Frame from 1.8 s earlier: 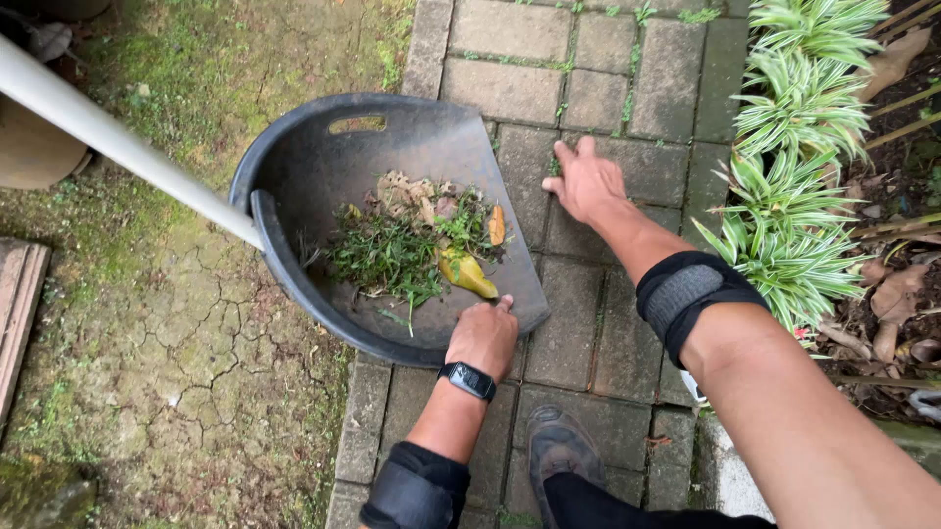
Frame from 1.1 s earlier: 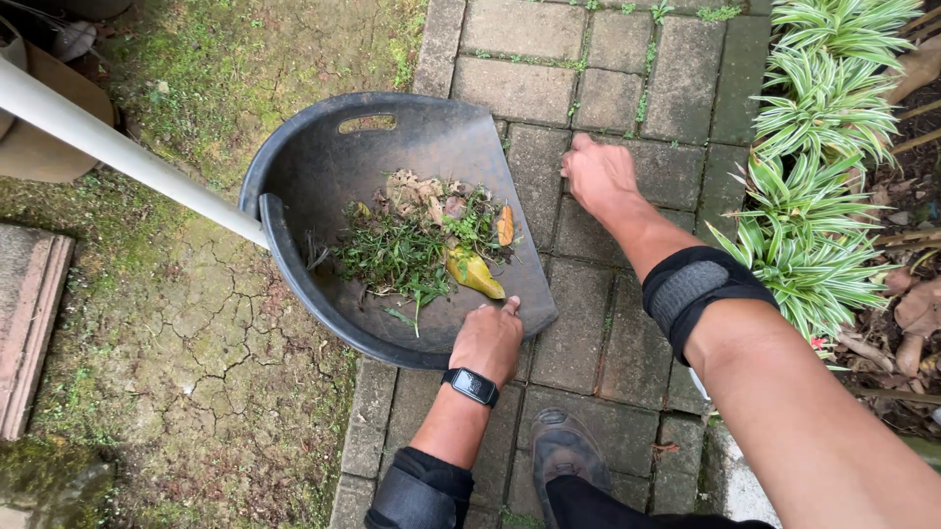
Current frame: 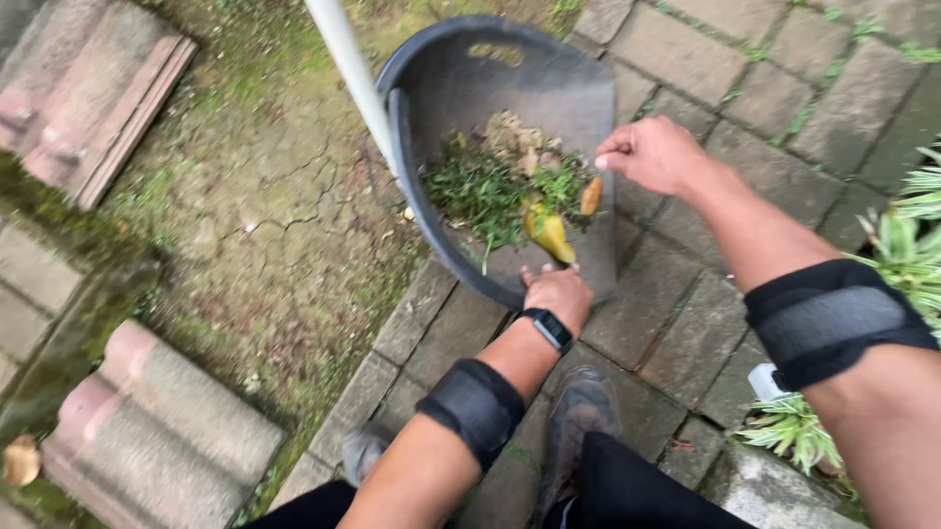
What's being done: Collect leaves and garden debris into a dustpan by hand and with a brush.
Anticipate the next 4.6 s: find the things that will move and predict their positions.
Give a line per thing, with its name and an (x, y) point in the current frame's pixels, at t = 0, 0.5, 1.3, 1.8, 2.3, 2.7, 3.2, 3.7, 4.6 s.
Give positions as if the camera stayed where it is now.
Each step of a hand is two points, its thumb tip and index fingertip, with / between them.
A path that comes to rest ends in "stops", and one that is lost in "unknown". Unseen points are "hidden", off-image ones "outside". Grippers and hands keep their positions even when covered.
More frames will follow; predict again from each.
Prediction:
dark grey dustpan with long white handle: (503, 162) (486, 165) (481, 169) (487, 160) (487, 165) (490, 162) (493, 170) stops
right hand: (601, 162)/(598, 150) (662, 141)/(658, 119) (644, 128)/(642, 123) (602, 136)/(605, 129) (631, 129)/(638, 128) (619, 133)/(615, 121) (647, 120)/(649, 114) (665, 125)/(652, 114) (629, 97)/(628, 97)

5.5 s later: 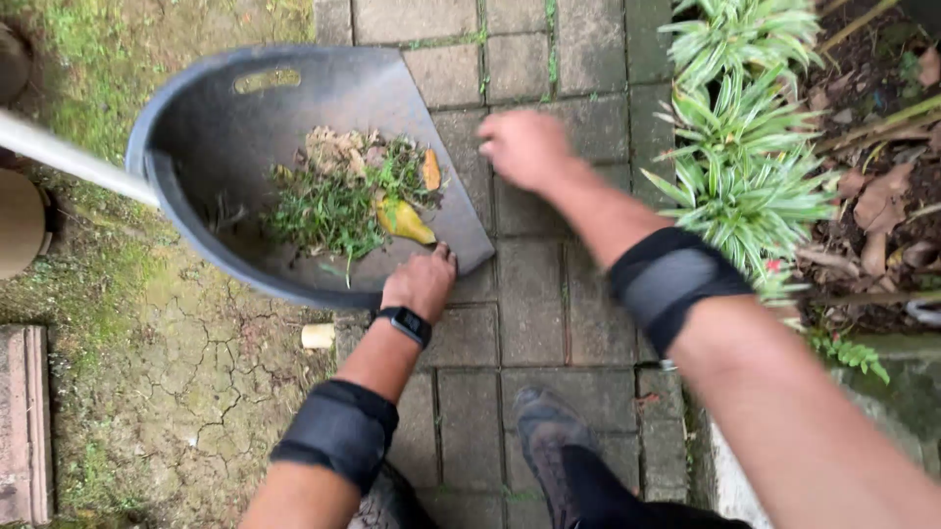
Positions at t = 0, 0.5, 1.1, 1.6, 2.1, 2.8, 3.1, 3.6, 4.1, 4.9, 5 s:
dark grey dustpan with long white handle: (309, 176) (324, 163) (324, 161) (325, 167) (332, 177) (343, 162) (329, 170) stops
left hand: (449, 265)/(442, 253) (467, 246)/(464, 239) (452, 254)/(456, 248) (453, 262)/(459, 256) (455, 267)/(459, 258) (460, 256)/(461, 248) (454, 256)/(457, 253) (452, 253)/(455, 250) (449, 257)/(453, 249) (448, 265)/(450, 256) (451, 262)/(452, 257)
right hand: (483, 152)/(482, 138) (667, 252)/(667, 235) (580, 183)/(586, 176) (559, 159)/(594, 151) (577, 158)/(587, 155) (363, 179)/(357, 170) (423, 121)/(436, 117) (478, 78)/(481, 73) (444, 76)/(444, 76) (545, 88)/(551, 87) (536, 87)/(550, 87)

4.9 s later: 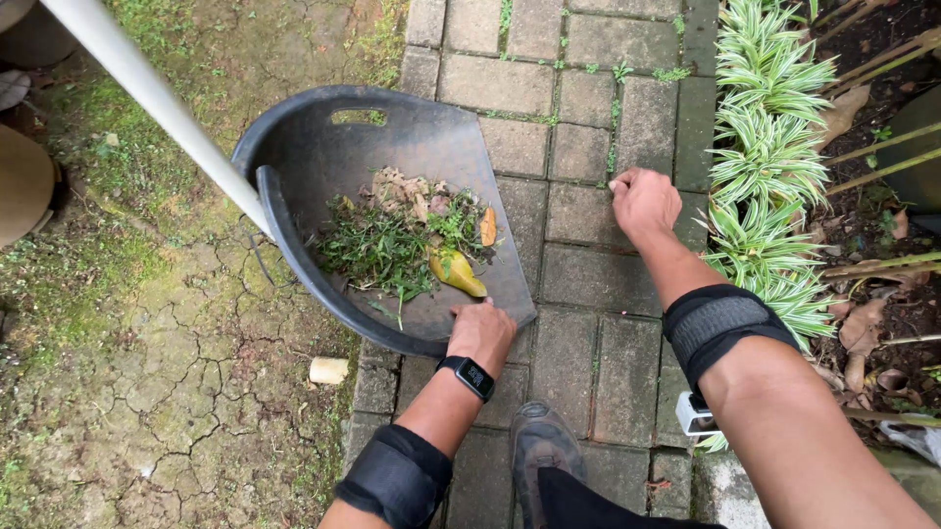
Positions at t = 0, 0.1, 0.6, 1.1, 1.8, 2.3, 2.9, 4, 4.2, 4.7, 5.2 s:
dark grey dustpan with long white handle: (387, 220) (387, 218) (395, 220) (390, 218) (388, 226) (398, 218) (409, 231) (462, 162) (460, 156) (460, 140) (409, 100)
left hand: (496, 330)/(495, 320) (498, 326)/(496, 321) (502, 321)/(500, 314) (500, 325)/(501, 319) (500, 327)/(496, 321) (507, 334)/(506, 329) (503, 355)/(506, 327) (514, 289)/(517, 274) (524, 291)/(521, 282) (541, 267)/(541, 261) (505, 223)/(503, 225)
right hand: (614, 183)/(617, 182) (605, 180)/(615, 183) (599, 179)/(614, 185) (489, 221)/(493, 212) (572, 183)/(588, 188) (438, 233)/(440, 223) (657, 199)/(662, 201) (650, 182)/(662, 189) (670, 122)/(697, 132) (589, 74)/(619, 80) (514, 136)/(518, 128)

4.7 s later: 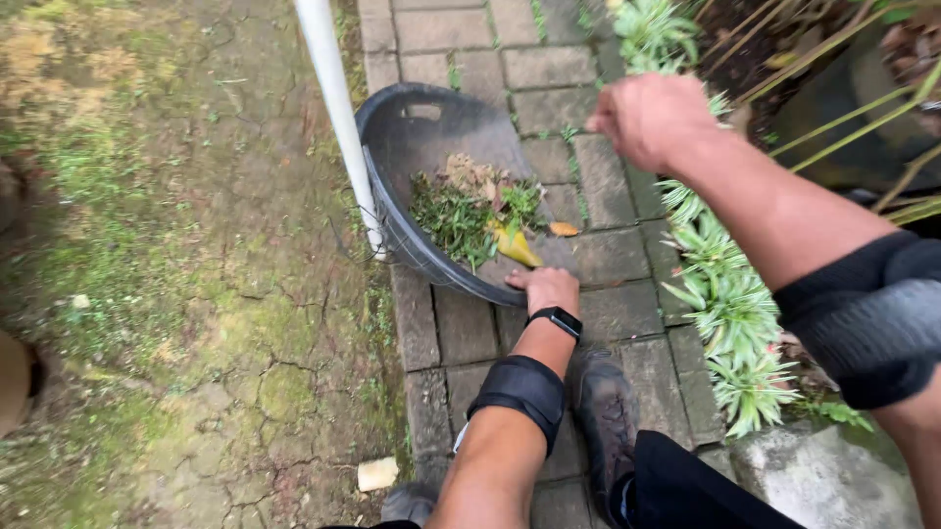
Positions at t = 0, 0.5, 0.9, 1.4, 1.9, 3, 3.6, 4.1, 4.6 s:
dark grey dustpan with long white handle: (459, 194) (411, 170) (387, 180) (386, 179) (397, 182) (390, 169) (395, 177) (405, 175) (397, 175)
left hand: (560, 286)/(554, 281) (520, 256)/(516, 258) (502, 262)/(497, 256) (502, 261)/(498, 248) (504, 267)/(499, 266) (509, 259)/(505, 260) (508, 265)/(504, 265) (513, 262)/(510, 263) (506, 263)/(501, 264)
right hand: (591, 126)/(611, 126) (514, 182)/(512, 175) (562, 125)/(561, 106) (564, 120)/(565, 121) (565, 92)/(565, 92) (583, 199)/(581, 180) (582, 199)/(589, 200) (533, 157)/(537, 157) (529, 144)/(526, 137)

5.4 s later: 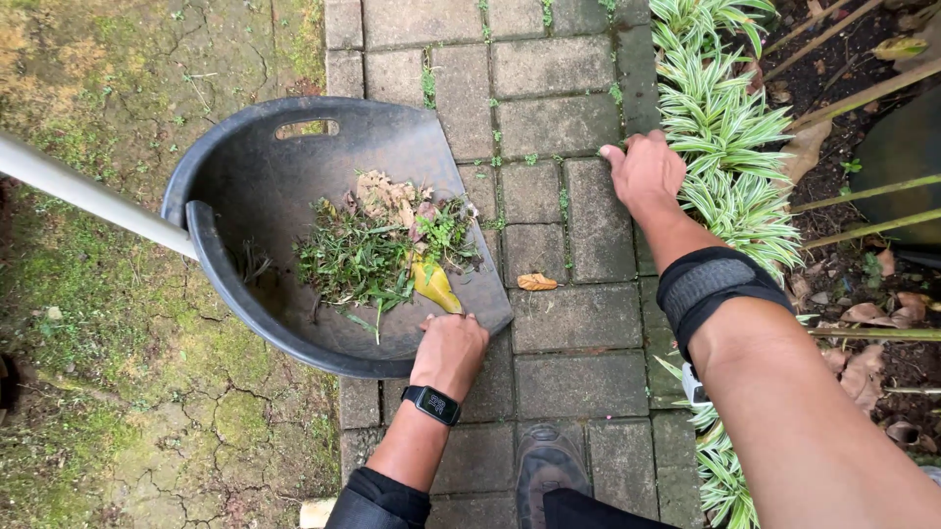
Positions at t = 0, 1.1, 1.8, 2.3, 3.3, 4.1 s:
dark grey dustpan with long white handle: (338, 235) (347, 242) (352, 244) (360, 218) (335, 224) (356, 224)
small green weed tuft: (632, 143) hidden hidden (409, 201) hidden hidden
right hand: (604, 151)/(628, 150) (631, 139)/(627, 148) (622, 164)/(639, 152) (415, 193)/(412, 185) (617, 154)/(615, 147) (521, 156)/(518, 157)

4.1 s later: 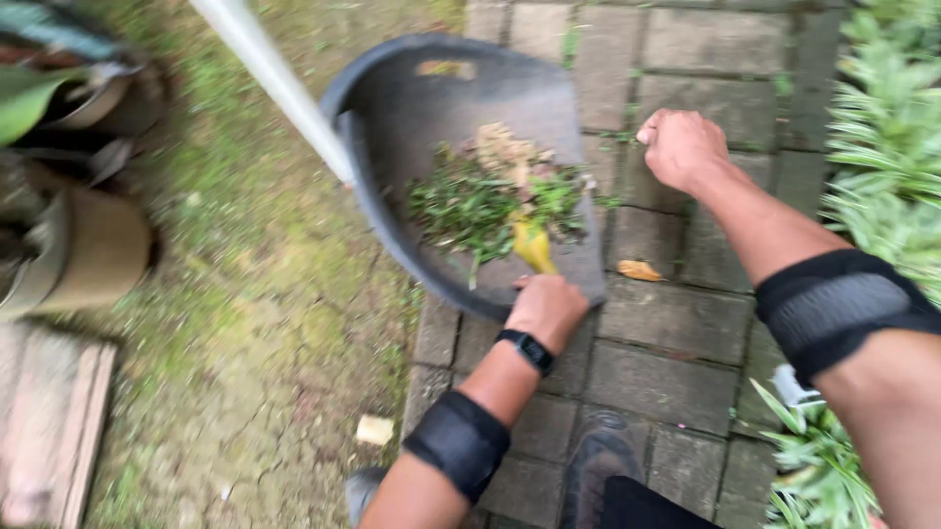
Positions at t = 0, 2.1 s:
dark grey dustpan with long white handle: (468, 176) (470, 153)
right hand: (654, 139)/(649, 139) (627, 96)/(635, 101)

